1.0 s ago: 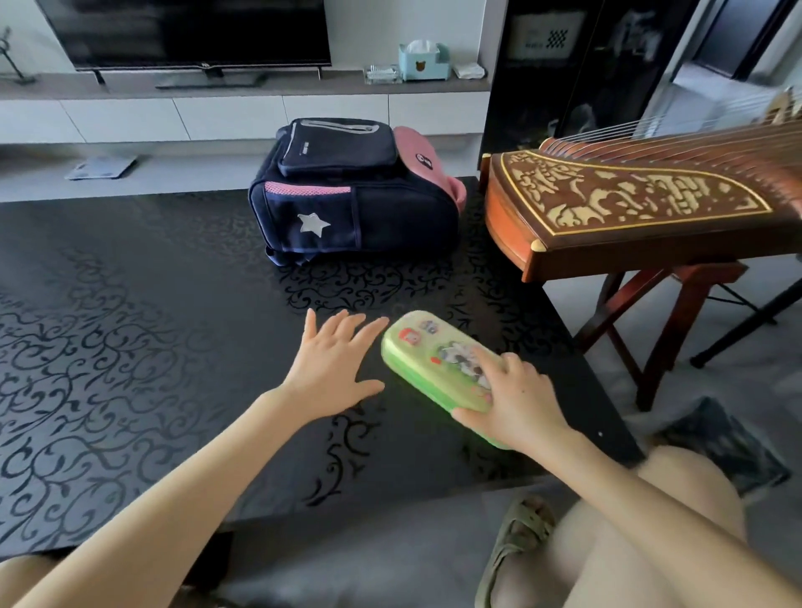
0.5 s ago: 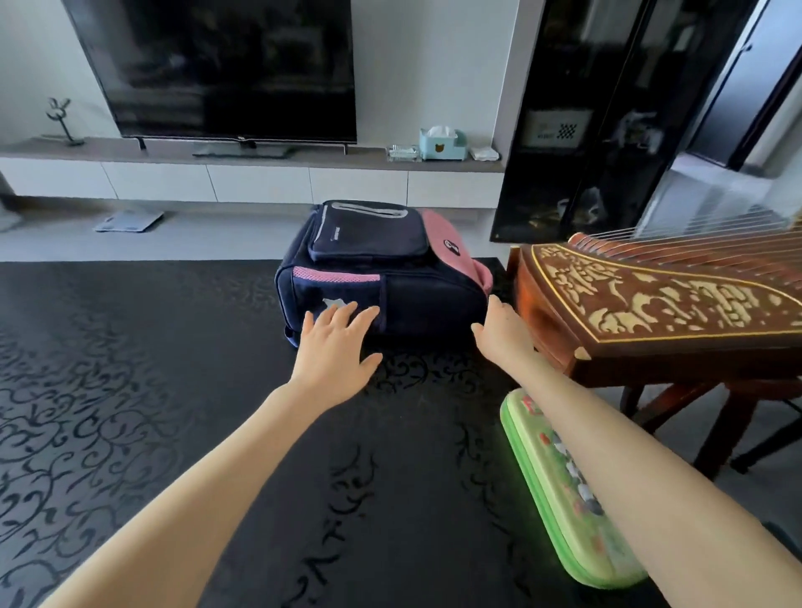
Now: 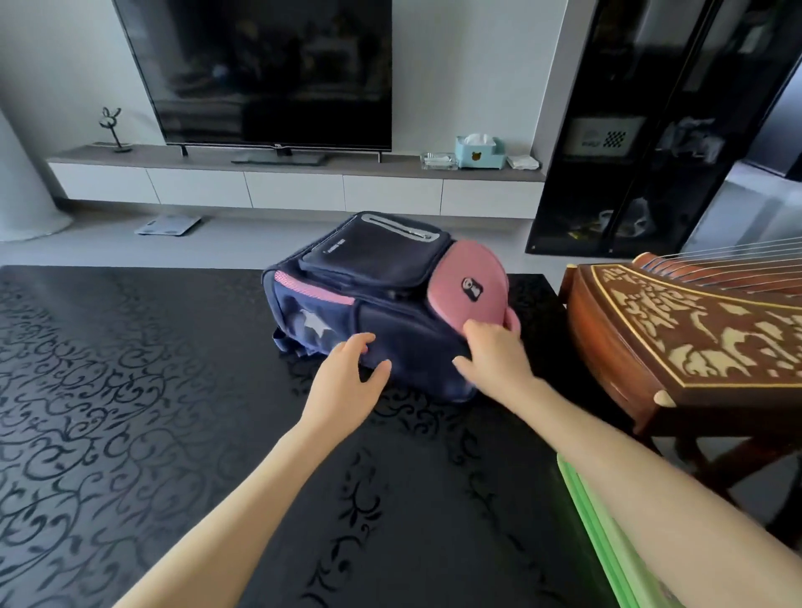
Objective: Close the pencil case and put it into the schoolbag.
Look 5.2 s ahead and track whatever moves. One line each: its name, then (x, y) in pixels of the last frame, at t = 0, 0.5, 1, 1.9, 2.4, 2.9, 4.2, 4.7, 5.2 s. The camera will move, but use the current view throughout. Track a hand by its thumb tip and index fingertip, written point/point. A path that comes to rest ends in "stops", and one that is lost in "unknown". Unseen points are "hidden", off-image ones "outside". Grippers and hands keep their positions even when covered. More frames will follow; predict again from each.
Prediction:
green cartoon pencil case: (614, 542) (614, 542) (614, 542) (614, 542) (614, 542) (614, 542) (717, 591) (431, 455) (433, 441)
navy and pink schoolbag: (391, 305) (362, 386) (385, 471) (394, 489) (391, 489) (394, 483) (388, 482) (390, 506) (385, 499)
left hand: (387, 357)/(374, 328) (303, 426)/(287, 381) (249, 517)/(273, 462) (340, 452)/(318, 436) (332, 488)/(299, 490) (251, 449)/(218, 490) (364, 330)/(335, 363) (367, 354)/(346, 370) (452, 367)/(432, 369)
right hand: (459, 355)/(470, 344) (320, 484)/(336, 502) (495, 383)/(490, 359) (405, 460)/(391, 471) (399, 448)/(407, 421) (399, 453)/(408, 436) outside/(681, 477) (410, 489)/(403, 456) (458, 492)/(483, 412)

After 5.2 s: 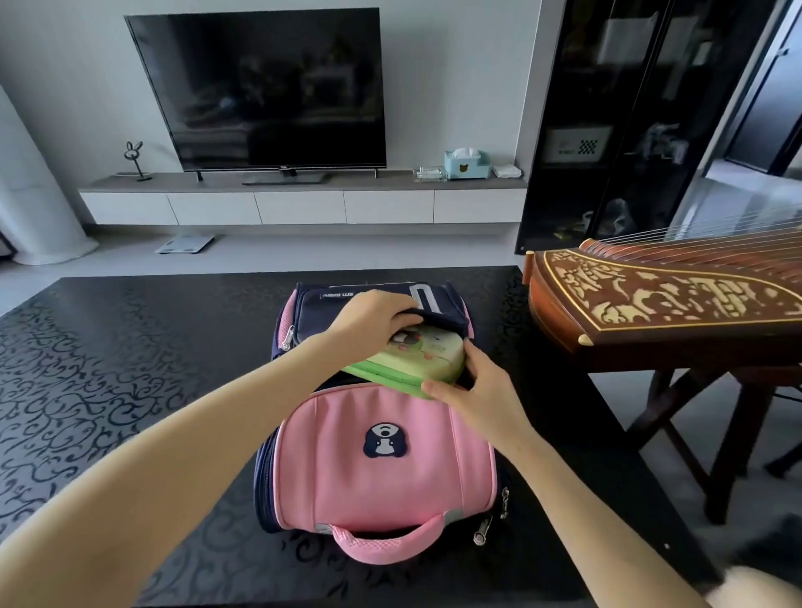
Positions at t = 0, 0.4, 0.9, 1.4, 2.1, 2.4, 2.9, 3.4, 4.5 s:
navy and pink schoolbag: (378, 414) (381, 403) (381, 401) (381, 406) (377, 405) (378, 410) (392, 411) (392, 408) (432, 381)
left hand: (418, 311)/(406, 316) (419, 319)/(409, 327) (406, 333)/(405, 326) (278, 356)/(290, 348) (293, 381)/(284, 401) (296, 387)/(289, 408) (272, 395)/(318, 365) (267, 377)/(320, 363) (363, 318)/(382, 310)
right hand: (422, 386)/(442, 344) (434, 351)/(444, 346) (459, 351)/(455, 340) (339, 376)/(333, 357) (327, 381)/(318, 364) (311, 377)/(310, 381) (328, 403)/(335, 409) (479, 354)/(490, 364) (437, 437)/(477, 397)

